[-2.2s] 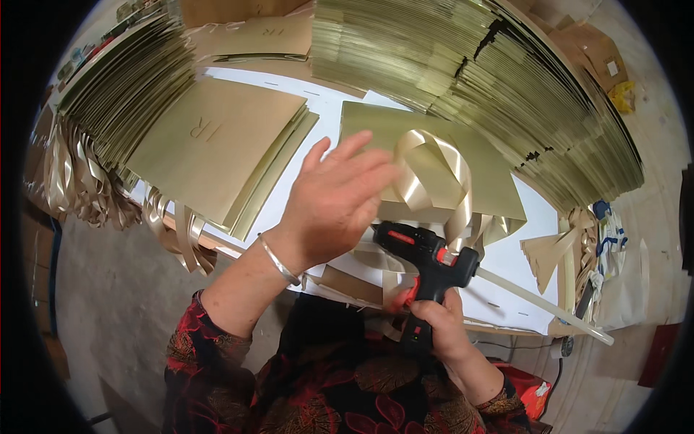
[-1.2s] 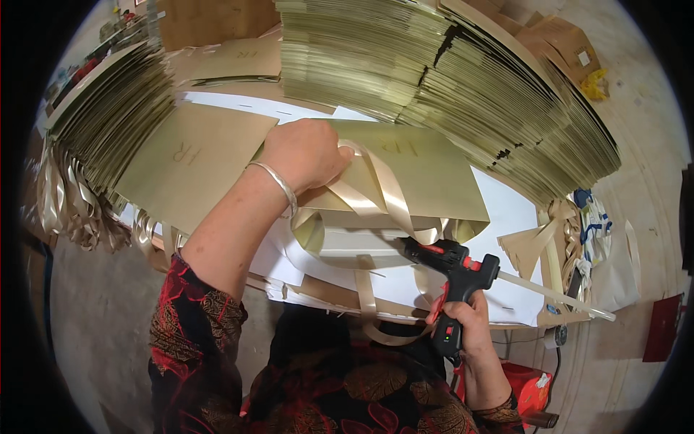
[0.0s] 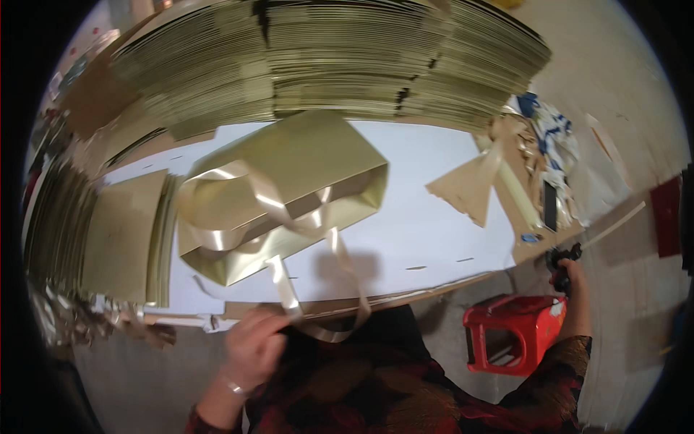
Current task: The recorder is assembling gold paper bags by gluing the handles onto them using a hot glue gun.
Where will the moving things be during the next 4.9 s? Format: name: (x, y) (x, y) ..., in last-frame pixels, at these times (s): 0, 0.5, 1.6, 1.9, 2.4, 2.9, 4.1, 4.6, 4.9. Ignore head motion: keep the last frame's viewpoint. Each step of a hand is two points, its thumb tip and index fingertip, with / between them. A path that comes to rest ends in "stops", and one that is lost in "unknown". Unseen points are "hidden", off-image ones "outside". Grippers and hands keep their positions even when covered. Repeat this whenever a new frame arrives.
black and red hot glue gun: (564, 264) (550, 260) stops
gold paper bag: (284, 193) (276, 191) (288, 221) (285, 225) (269, 255) (140, 235) (118, 235) stops
gold paper bag: hidden hidden hidden hidden outside outside outside (307, 246) (316, 225)
left hand: (277, 334)/(281, 323) (355, 262)/(353, 207) (326, 335)/(335, 295) (247, 336)/(226, 291) (167, 256)/(181, 253) (94, 303)/(74, 263) (160, 268)/(143, 254) (377, 350)/(360, 348) (363, 300)/(354, 275)
right hand: (563, 262)/(562, 267) (375, 202)/(383, 199) (401, 260)/(399, 251) (402, 258)/(405, 247) (432, 210)/(422, 205) (275, 269)/(265, 257) (378, 42)/(365, 25) (348, 306)/(342, 285) (359, 243)/(366, 235)

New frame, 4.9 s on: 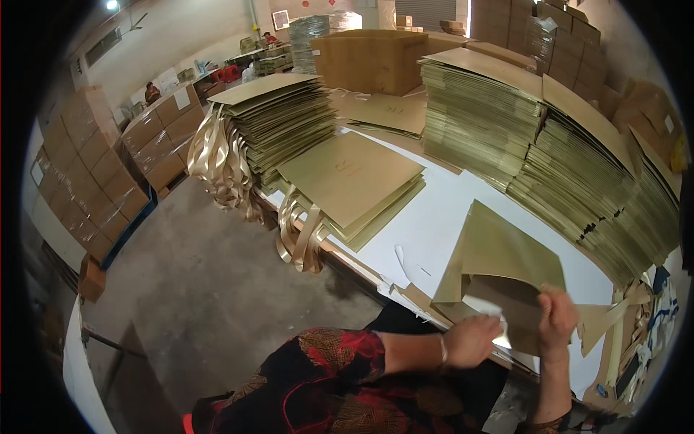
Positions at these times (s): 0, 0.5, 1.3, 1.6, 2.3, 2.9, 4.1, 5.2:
gold paper bag: (507, 277) (502, 276) (508, 254) (507, 250) (513, 251) (515, 254) (518, 252) (486, 234)
champagne satin ribbon handle: hidden hidden (618, 313) (616, 316) (533, 356) (526, 356) (520, 358) (497, 339)
left hand: (489, 350)/(495, 330) (482, 266)/(477, 257) (466, 298)/(469, 276) (474, 301)/(481, 273) (493, 295)/(494, 288) (493, 296)/(492, 291) (488, 292)/(488, 284) (496, 288)/(496, 273)
right hand: (533, 300)/(539, 298) (507, 312)/(516, 300) (581, 332)/(581, 330) (582, 321)/(585, 320) (490, 316)/(483, 322) (485, 311)/(479, 318) (473, 319)/(468, 326) (525, 311)/(520, 311)

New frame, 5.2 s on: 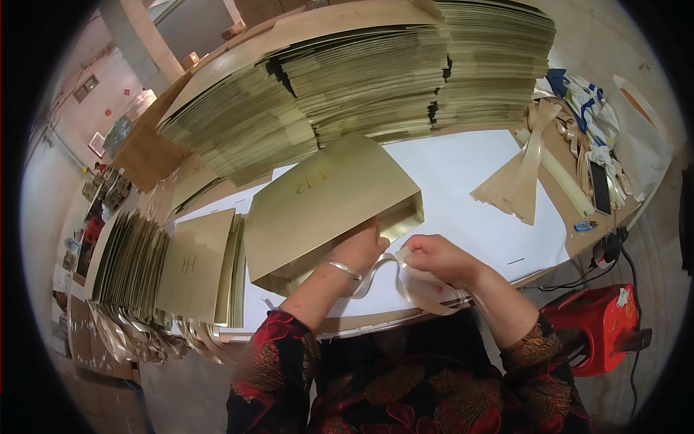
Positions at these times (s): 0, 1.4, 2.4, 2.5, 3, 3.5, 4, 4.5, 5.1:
champagne satin ribbon handle: (418, 295) (394, 371) (392, 352) (392, 351) (385, 347) (389, 348) (398, 345) (388, 346) (392, 346)
left hand: (381, 248)/(372, 233) (380, 236)/(374, 230) (324, 295)/(321, 287) (332, 314)/(338, 306) (349, 272)/(346, 260) (361, 245)/(358, 230) (378, 281)/(376, 273) (367, 274)/(377, 251) (375, 265)/(373, 242)
right hand: (411, 261)/(408, 264) (378, 256)/(388, 263) (425, 200)/(432, 214) (423, 206)/(431, 218) (393, 269)/(394, 274) (387, 274)/(390, 259) (433, 286)/(431, 271) (620, 238)/(623, 249) (620, 254)/(621, 248)

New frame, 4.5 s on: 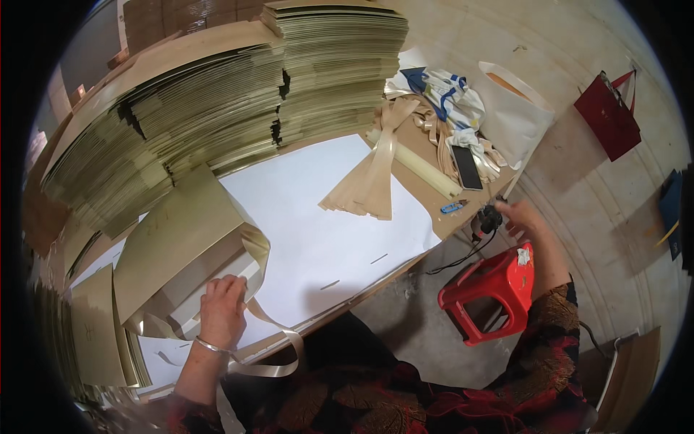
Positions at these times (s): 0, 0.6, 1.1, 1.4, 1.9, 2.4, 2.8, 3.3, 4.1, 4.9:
black and red hot glue gun: (488, 219) (500, 215) (307, 284) (291, 284) (291, 284) (248, 306) (253, 306) (251, 310) (232, 296) (414, 201)
left hand: (240, 305)/(241, 280) (243, 295)/(236, 272) (233, 275)/(234, 275) (236, 277)/(237, 278) (232, 310)/(234, 300) (217, 358)/(217, 341) (216, 360)/(212, 348) (216, 361)/(213, 352) (226, 363)/(222, 358) (193, 329)/(193, 322)
right hand: (498, 207)/(506, 215) (502, 221)/(502, 216) (329, 333)/(318, 293) (309, 330)/(298, 300) (317, 326)/(302, 298) (286, 350)/(261, 319) (284, 355)/(264, 324) (287, 358)/(262, 324) (264, 345)/(247, 312) (430, 264)/(422, 221)

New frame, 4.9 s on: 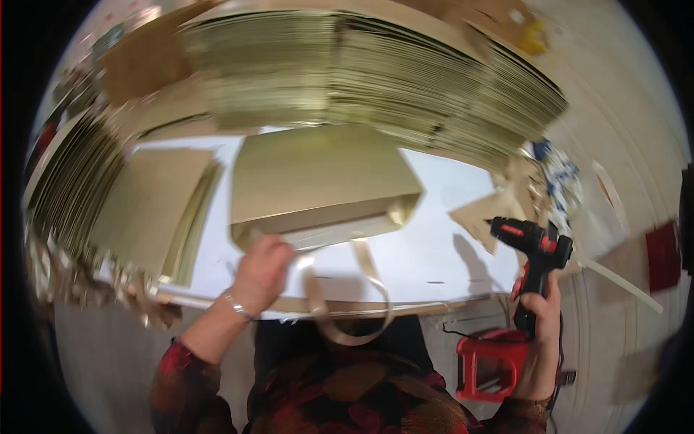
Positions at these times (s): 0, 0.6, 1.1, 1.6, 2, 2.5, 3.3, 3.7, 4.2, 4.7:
black and red hot glue gun: (537, 250) (559, 305) (550, 292) stops
gold paper bag: (323, 187) (332, 182) (314, 187) (300, 193) (334, 222) (308, 227) (213, 173) (319, 185) (340, 199) (348, 202)
champagne satin ribbon handle: (352, 340) (353, 336) (351, 340) (358, 335) (350, 332) (340, 328) (380, 202) (403, 121) (396, 240) (345, 78)
champagne satin ribbon handle: hidden hidden hidden hidden hidden hidden (509, 201) (492, 235) (468, 252) (453, 264)
left hand: (283, 259)/(290, 253) (315, 236)/(326, 211) (386, 256)/(387, 221) (294, 294)/(274, 253) (395, 318)/(390, 278) (301, 336)/(281, 276) (222, 295)/(228, 252) (282, 250)/(292, 233) (345, 274)/(364, 232) (335, 77)/(334, 91)
right hand: (527, 300)/(532, 267) (553, 297)/(556, 294) (396, 226)/(402, 224) (403, 229)/(403, 226) (426, 261)/(423, 257) (402, 283)/(409, 277) (479, 214)/(477, 214) (439, 249)/(432, 248) (375, 289)/(373, 288) (365, 323)/(371, 323)

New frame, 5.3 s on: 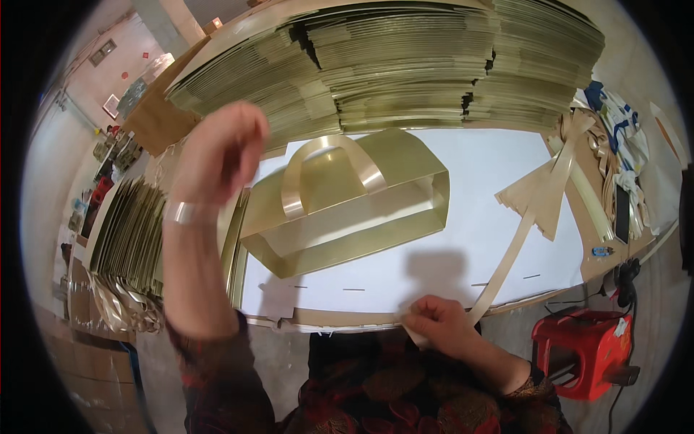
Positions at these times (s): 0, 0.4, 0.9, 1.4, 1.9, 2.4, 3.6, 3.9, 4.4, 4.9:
gold paper bag: (345, 204) (344, 213) (356, 205) (359, 202) (336, 197) (340, 197) stops
champagne satin ribbon handle: (329, 141) (324, 153) (336, 144) (339, 145) (313, 143) (316, 141) stops
champagne satin ribbon handle: (501, 271) (483, 279) (471, 280) (453, 288) (438, 374) (440, 362) (392, 347) stops
left hand: (262, 136)/(263, 151) (344, 271)/(339, 246) (365, 258)/(365, 252) (369, 260)/(366, 256) (334, 258)/(331, 249) (336, 254)/(332, 245) (386, 234)/(389, 223) (390, 233)/(390, 221) (359, 239)/(344, 233) (311, 297)/(319, 287)
right hand: (405, 321)/(406, 322) (382, 300)/(389, 301) (374, 280)/(376, 287) (364, 278)/(366, 288) (458, 401)/(463, 386) (572, 342)/(571, 330) (382, 244)/(396, 262) (392, 262)/(404, 250) (392, 221)/(398, 213) (416, 243)/(411, 235)

